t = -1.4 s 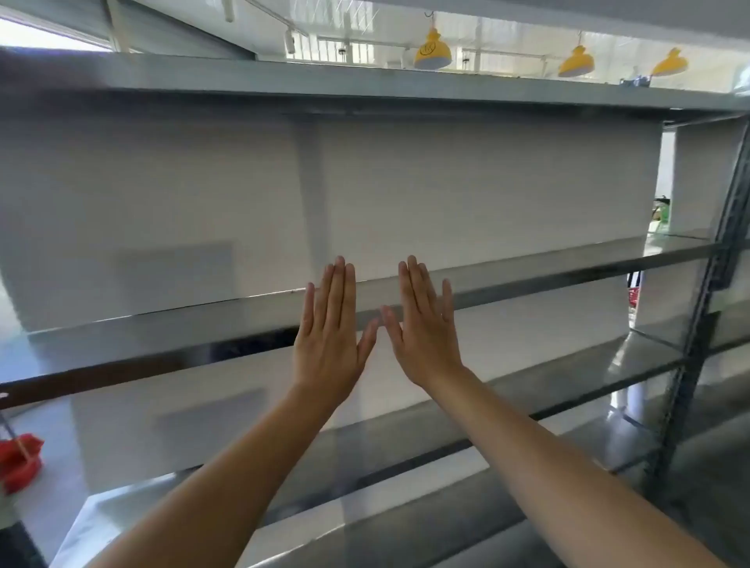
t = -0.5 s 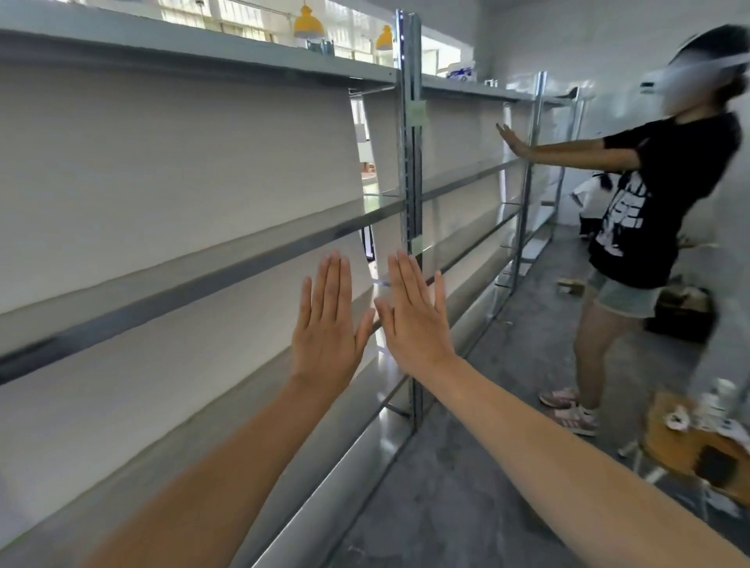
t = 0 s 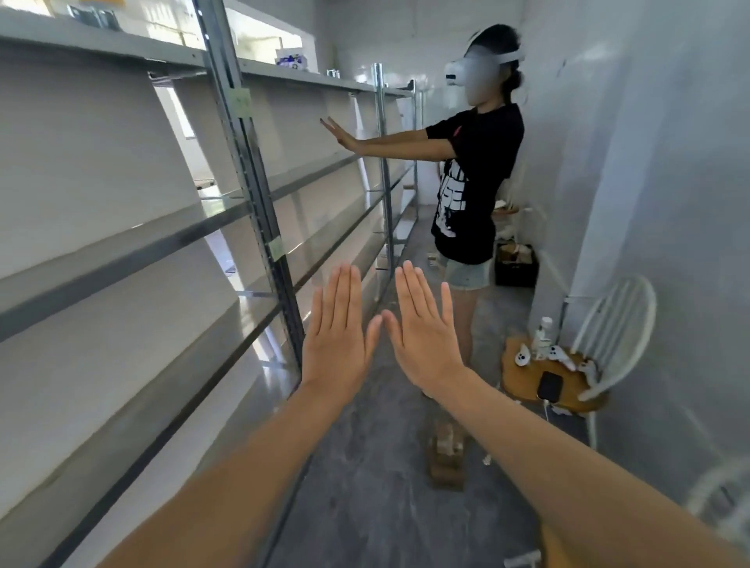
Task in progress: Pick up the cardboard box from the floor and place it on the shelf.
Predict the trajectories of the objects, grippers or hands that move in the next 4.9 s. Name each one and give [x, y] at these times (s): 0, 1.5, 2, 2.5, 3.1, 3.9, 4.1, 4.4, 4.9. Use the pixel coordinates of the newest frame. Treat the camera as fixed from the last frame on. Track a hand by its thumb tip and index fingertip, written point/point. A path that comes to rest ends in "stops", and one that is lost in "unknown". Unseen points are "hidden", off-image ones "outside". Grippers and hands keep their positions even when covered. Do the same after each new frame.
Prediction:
left hand: [376, 313]/[347, 272] [416, 308]/[406, 279] [439, 295]/[425, 271] [467, 285]/[452, 263] [465, 271]/[452, 251] [442, 285]/[433, 274] [443, 291]/[433, 280] [446, 304]/[435, 297] [441, 374]/[429, 370]
right hand: [390, 310]/[404, 272] [416, 301]/[440, 288] [446, 290]/[460, 272] [473, 281]/[482, 264] [471, 270]/[480, 252] [446, 287]/[455, 276] [447, 294]/[455, 281] [449, 307]/[455, 301] [456, 378]/[462, 375]

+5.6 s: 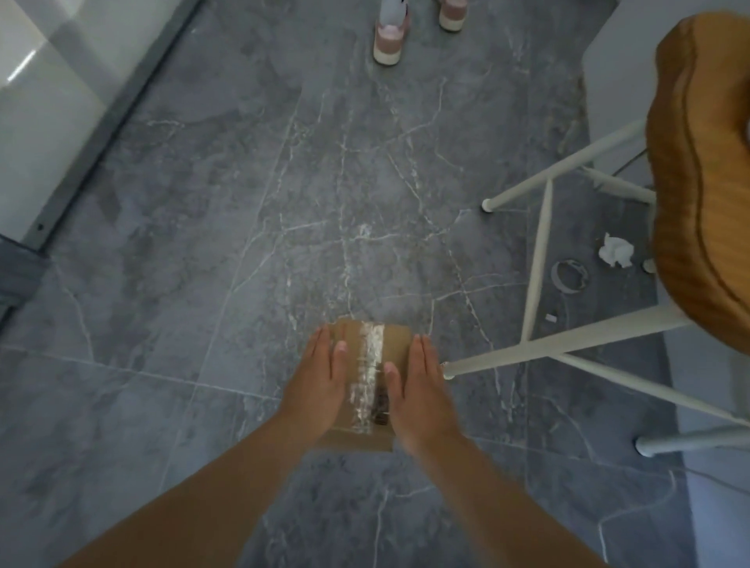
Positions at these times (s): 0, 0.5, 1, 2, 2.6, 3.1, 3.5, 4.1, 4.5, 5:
taped cardboard box with green note: [367, 375] [358, 386] [263, 246] hidden hidden hidden hidden hidden hidden hidden
left hand: [339, 343]/[327, 327] [313, 345]/[342, 374] [155, 188]/[242, 255] unknown
right hand: [389, 361]/[418, 331] [375, 357]/[398, 353] [301, 157]/[341, 194] unknown

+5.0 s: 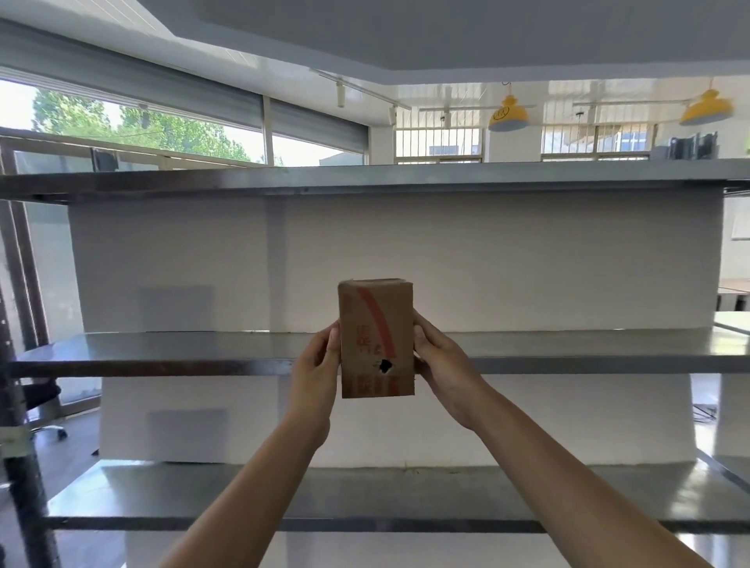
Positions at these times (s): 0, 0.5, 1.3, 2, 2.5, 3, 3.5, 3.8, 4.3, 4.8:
taped cardboard box with green note: [376, 338] [372, 352] [366, 351] [360, 348] [349, 358] [359, 349] [352, 346] [353, 341] [360, 351] [371, 350]
left hand: [336, 325]/[351, 322] [331, 343]/[355, 343] [324, 356]/[341, 354] [322, 354]/[334, 338] [307, 355]/[319, 342] [311, 344]/[325, 351] [318, 355]/[318, 363] [317, 364]/[319, 362] [308, 357]/[318, 339] [361, 408]/[331, 343]
right hand: [412, 326]/[398, 307] [409, 322]/[398, 317] [405, 328]/[398, 344] [397, 334]/[389, 340] [387, 350]/[377, 330] [393, 344]/[381, 323] [385, 357]/[379, 321] [382, 369]/[397, 321] [361, 382]/[384, 336] [371, 377]/[401, 322]

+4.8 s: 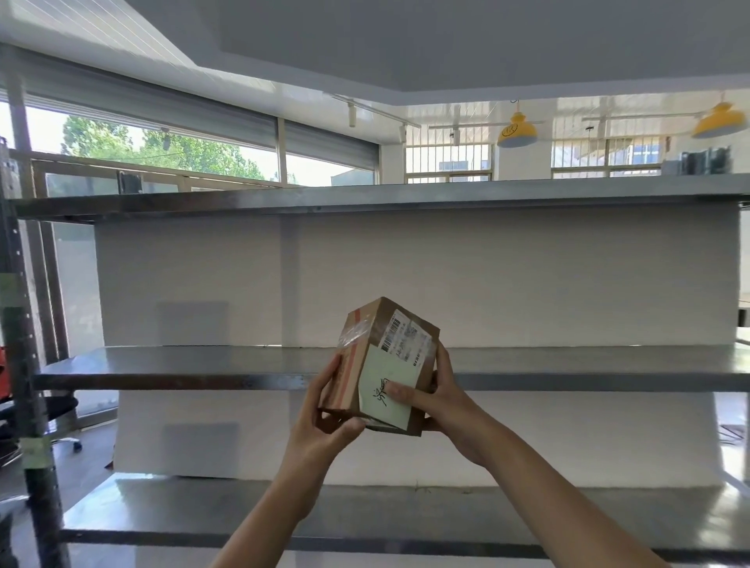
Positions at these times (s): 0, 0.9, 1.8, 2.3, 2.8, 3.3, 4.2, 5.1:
taped cardboard box with green note: [382, 365] [376, 362] [348, 369] [346, 370] [316, 368] [208, 450] outside outside
left hand: [372, 424]/[343, 359] [350, 401]/[324, 367] [288, 372]/[300, 368] [290, 374]/[302, 375] [261, 376]/[274, 378] [137, 474]/[156, 472] outside outside
right hand: [382, 393]/[411, 338] [442, 334]/[427, 350] [405, 358]/[391, 342] [400, 354]/[384, 341] [368, 347]/[353, 337] [271, 417]/[251, 408] [16, 503]/[2, 499] [0, 480]/outside

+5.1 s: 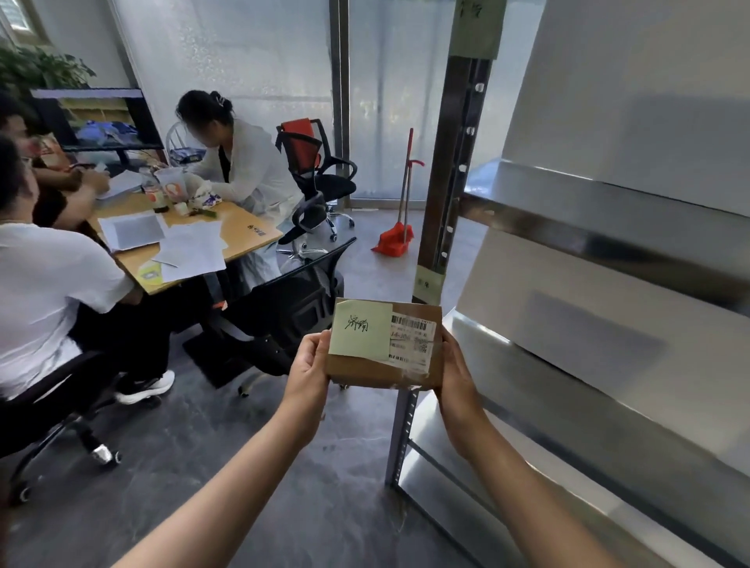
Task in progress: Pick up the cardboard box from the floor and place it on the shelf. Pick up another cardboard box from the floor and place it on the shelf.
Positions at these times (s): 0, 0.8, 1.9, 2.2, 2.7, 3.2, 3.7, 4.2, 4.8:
taped cardboard box with green note: [384, 344] [403, 334] [435, 360] [476, 362] [503, 361] stops
left hand: [333, 328]/[344, 339] [364, 313]/[373, 313] [401, 338]/[412, 334] [436, 341]/[445, 335] [466, 341]/[476, 336] [477, 348]/[486, 340] [477, 342]/[492, 342] [483, 317]/[489, 304] [635, 425]/[668, 382]
right hand: [443, 339]/[425, 326] [449, 348]/[446, 331] [478, 382]/[483, 362] [521, 390]/[519, 368] [543, 386]/[540, 368] [548, 384]/[543, 367] [553, 376]/[540, 366] [567, 368]/[572, 366] [687, 456]/[739, 437]

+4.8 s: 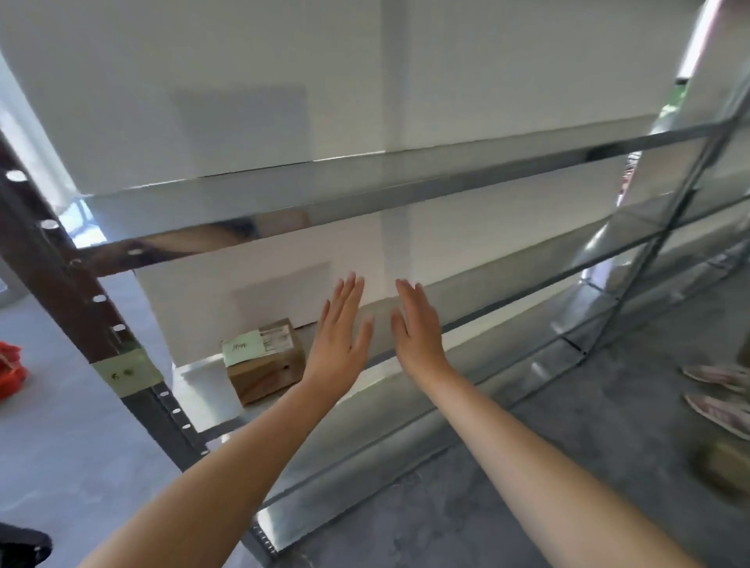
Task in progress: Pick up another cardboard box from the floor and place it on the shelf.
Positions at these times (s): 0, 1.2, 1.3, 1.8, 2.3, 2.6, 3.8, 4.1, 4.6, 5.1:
left hand: [370, 314]/[359, 278] outside outside outside outside outside outside outside outside outside
right hand: [394, 306]/[398, 278] outside outside outside outside outside outside outside outside outside

